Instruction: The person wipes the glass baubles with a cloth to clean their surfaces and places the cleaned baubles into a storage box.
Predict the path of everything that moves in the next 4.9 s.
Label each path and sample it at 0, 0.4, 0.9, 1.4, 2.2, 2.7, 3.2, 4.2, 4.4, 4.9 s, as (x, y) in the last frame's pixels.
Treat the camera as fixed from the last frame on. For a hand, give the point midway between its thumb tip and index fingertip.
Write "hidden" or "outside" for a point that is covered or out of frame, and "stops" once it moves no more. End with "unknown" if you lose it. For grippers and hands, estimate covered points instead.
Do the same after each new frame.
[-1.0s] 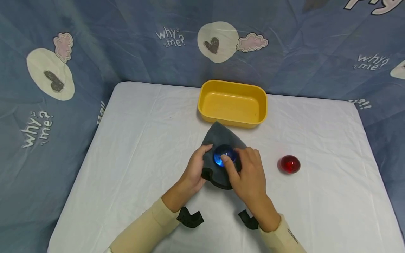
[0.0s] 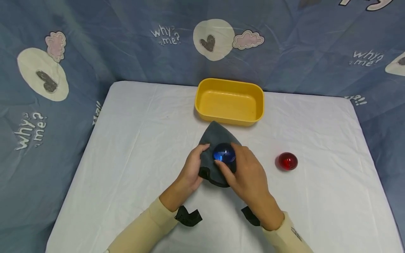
blue glass bauble: (224, 155) (222, 156) (224, 157) (226, 162) (227, 160) (226, 159) (226, 161) stops
gray cleaning cloth: (220, 155) (220, 156) (220, 157) (222, 162) stops
left hand: (206, 142) (205, 143) (205, 143) (211, 147) (212, 146) (210, 146) (209, 147) (213, 147) stops
right hand: (217, 155) (217, 157) (220, 160) (218, 164) (221, 161) (216, 160) (215, 162) (218, 164) (220, 166) (222, 163)

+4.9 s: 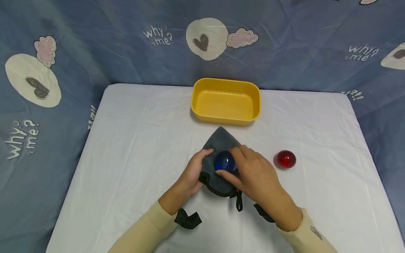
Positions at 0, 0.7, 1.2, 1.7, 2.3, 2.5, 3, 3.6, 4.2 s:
blue glass bauble: (226, 162) (225, 165) (224, 167) (226, 166) (227, 165) (226, 165) (225, 166) (225, 169) (220, 172)
left hand: (210, 149) (210, 151) (212, 152) (212, 152) (213, 153) (212, 152) (212, 152) (213, 158) (213, 157)
right hand: (218, 164) (214, 167) (217, 170) (217, 167) (219, 167) (219, 167) (218, 167) (216, 169) (212, 170)

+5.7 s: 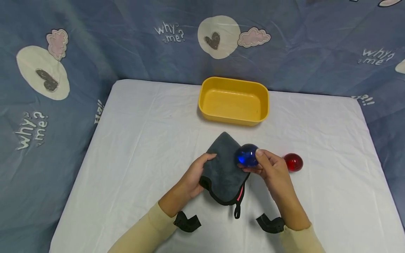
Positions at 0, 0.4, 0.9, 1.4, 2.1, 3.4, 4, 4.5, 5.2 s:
blue glass bauble: (247, 156) (263, 142) (266, 130) (264, 110) (254, 110) (245, 114) stops
gray cleaning cloth: (225, 169) (225, 167) (221, 164) stops
left hand: (214, 155) (211, 152) (207, 149) (205, 150) stops
right hand: (244, 152) (258, 140) (263, 128) (260, 108) (247, 108) (236, 116) (236, 114) (235, 117) (236, 112)

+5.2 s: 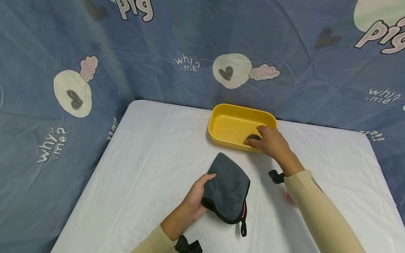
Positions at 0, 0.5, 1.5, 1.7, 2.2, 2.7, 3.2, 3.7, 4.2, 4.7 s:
red glass bauble: (300, 194) (300, 194) (300, 194) (300, 194) (302, 194) (298, 200) (279, 194) (248, 185) (238, 185) (238, 184)
gray cleaning cloth: (227, 188) (228, 188) (232, 188) (232, 188) (230, 188) (229, 190) (228, 187) (228, 184) (230, 181) (233, 182)
right hand: (245, 136) (251, 138) (289, 177) (290, 185) (293, 191) (288, 196) (269, 188) (239, 181) (228, 182) (229, 182)

